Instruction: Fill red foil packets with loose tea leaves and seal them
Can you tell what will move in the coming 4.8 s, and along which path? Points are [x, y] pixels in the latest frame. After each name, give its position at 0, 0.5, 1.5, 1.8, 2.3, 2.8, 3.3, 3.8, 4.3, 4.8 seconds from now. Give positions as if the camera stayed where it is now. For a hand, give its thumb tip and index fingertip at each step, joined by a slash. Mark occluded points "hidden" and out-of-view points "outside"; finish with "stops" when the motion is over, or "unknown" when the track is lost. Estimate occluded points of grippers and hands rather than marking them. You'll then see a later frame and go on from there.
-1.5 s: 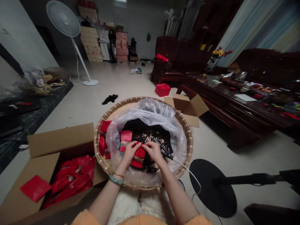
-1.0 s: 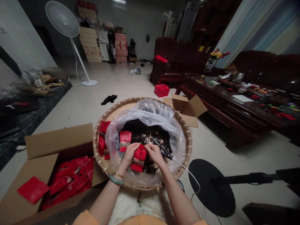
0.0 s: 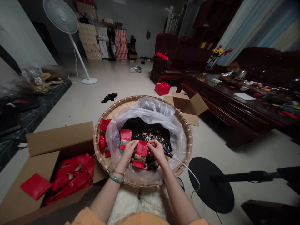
red foil tea packet: [141, 154] [139, 154] [141, 147] [141, 153] [141, 154] [140, 152] [140, 156] [146, 148] hidden hidden
black handheld heat sealer: [166, 152] [166, 152] [157, 141] [151, 142] [149, 144] [161, 141] [162, 147] stops
red foil tea packet: [126, 138] [126, 138] [126, 138] [126, 138] [126, 138] [126, 138] [126, 138] [125, 136] [127, 134] [140, 137]
left hand: [140, 142]/[141, 142] [140, 141]/[141, 142] [141, 143]/[141, 143] [144, 145]/[144, 145] [143, 144]/[144, 146] [140, 143]/[139, 140] [140, 143]/[139, 145] [130, 139]/[132, 138] [128, 142]/[127, 137] [137, 142]/[138, 137]
right hand: [147, 144]/[149, 144] [147, 144]/[149, 143] [156, 145]/[160, 138] [150, 146]/[150, 141] [149, 147]/[148, 142] [161, 143]/[165, 138] [144, 144]/[142, 146] [155, 138]/[154, 140] [124, 142]/[124, 135] [145, 137]/[145, 129]

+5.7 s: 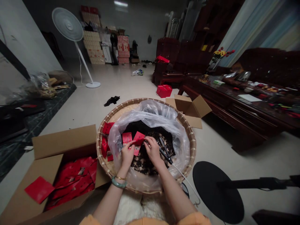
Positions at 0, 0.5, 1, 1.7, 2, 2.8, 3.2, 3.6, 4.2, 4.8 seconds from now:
red foil tea packet: [138, 141] [143, 144] [140, 147] [144, 147] [143, 148] [137, 144] [130, 141] [131, 142] [133, 142] [138, 144]
left hand: [134, 144]/[135, 141] [138, 145]/[136, 140] [137, 144]/[137, 143] [135, 143]/[136, 144] [136, 143]/[135, 139] [141, 148]/[136, 139] [137, 143]/[127, 137] [136, 143]/[127, 137] [138, 144]/[129, 138] [142, 146]/[135, 139]
right hand: [146, 143]/[143, 139] [150, 141]/[147, 138] [147, 145]/[144, 140] [143, 149]/[140, 146] [146, 145]/[140, 146] [155, 139]/[151, 143] [144, 158]/[148, 139] [134, 151]/[134, 141] [150, 136]/[149, 135] [159, 136]/[158, 136]

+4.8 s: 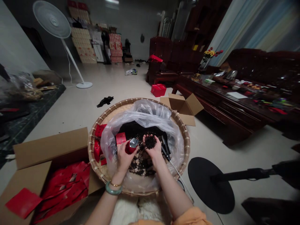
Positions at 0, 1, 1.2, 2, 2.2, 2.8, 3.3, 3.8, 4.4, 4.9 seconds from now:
red foil tea packet: [132, 146] [136, 146] [135, 147] [134, 147] [129, 148] [132, 149] [136, 148] [136, 151] [137, 150] [140, 157]
left hand: [137, 147]/[130, 141] [139, 151]/[134, 141] [139, 149]/[133, 141] [139, 149]/[132, 141] [137, 148]/[128, 140] [134, 150]/[131, 141] [135, 151]/[135, 139] [131, 149]/[137, 144] [140, 155]/[139, 145] [140, 152]/[140, 147]
right hand: [154, 136]/[153, 136] [151, 132]/[147, 133] [153, 134]/[151, 133] [144, 140]/[141, 139] [146, 137]/[145, 135] [133, 155]/[133, 150] [138, 152]/[140, 153] [139, 154]/[139, 153] [141, 153]/[140, 151] [141, 153]/[139, 150]

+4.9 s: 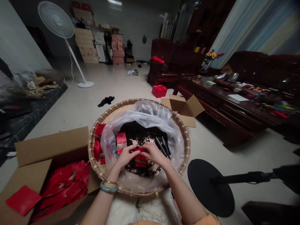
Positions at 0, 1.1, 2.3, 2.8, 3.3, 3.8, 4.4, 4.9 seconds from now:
left hand: [140, 152]/[140, 147] [145, 156]/[144, 154] [145, 163]/[146, 157] [145, 161]/[142, 158] [145, 160]/[143, 154] [144, 160]/[141, 157] [146, 161]/[143, 154] [147, 168]/[145, 165]
right hand: [141, 153]/[139, 151] [141, 150]/[141, 150] [147, 158]/[145, 157] [144, 156]/[142, 155] [149, 141]/[148, 139] [142, 162]/[144, 156] [139, 150]/[141, 151] [140, 145]/[147, 148]

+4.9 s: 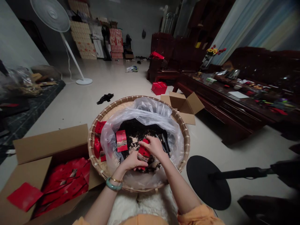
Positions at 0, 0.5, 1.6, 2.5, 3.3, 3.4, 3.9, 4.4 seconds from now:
red foil tea packet: [143, 153] [142, 157] [140, 153] [138, 158] [139, 153] stops
left hand: [148, 165]/[146, 162] [146, 154]/[145, 155] [145, 158]/[143, 156] [143, 150]/[143, 151] [146, 159]/[145, 151] [146, 162]/[146, 153] [143, 150]/[146, 151] [138, 145]/[145, 149]
right hand: [140, 142]/[147, 145] [140, 141]/[143, 147] [139, 158]/[139, 152] [141, 145]/[141, 146] [142, 143]/[144, 146] stops

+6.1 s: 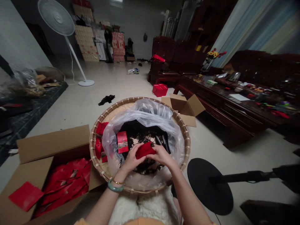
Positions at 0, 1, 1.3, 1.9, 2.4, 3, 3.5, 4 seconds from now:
red foil tea packet: [145, 151] [139, 156] [143, 157] [140, 158] [141, 155] [141, 153] [142, 152] [143, 154]
left hand: [145, 156]/[143, 144] [142, 163]/[145, 152] [146, 162]/[148, 154] [143, 149]/[143, 150] [147, 157]/[146, 151] [146, 157]/[144, 151] [146, 156]/[145, 152] [146, 158]/[147, 152]

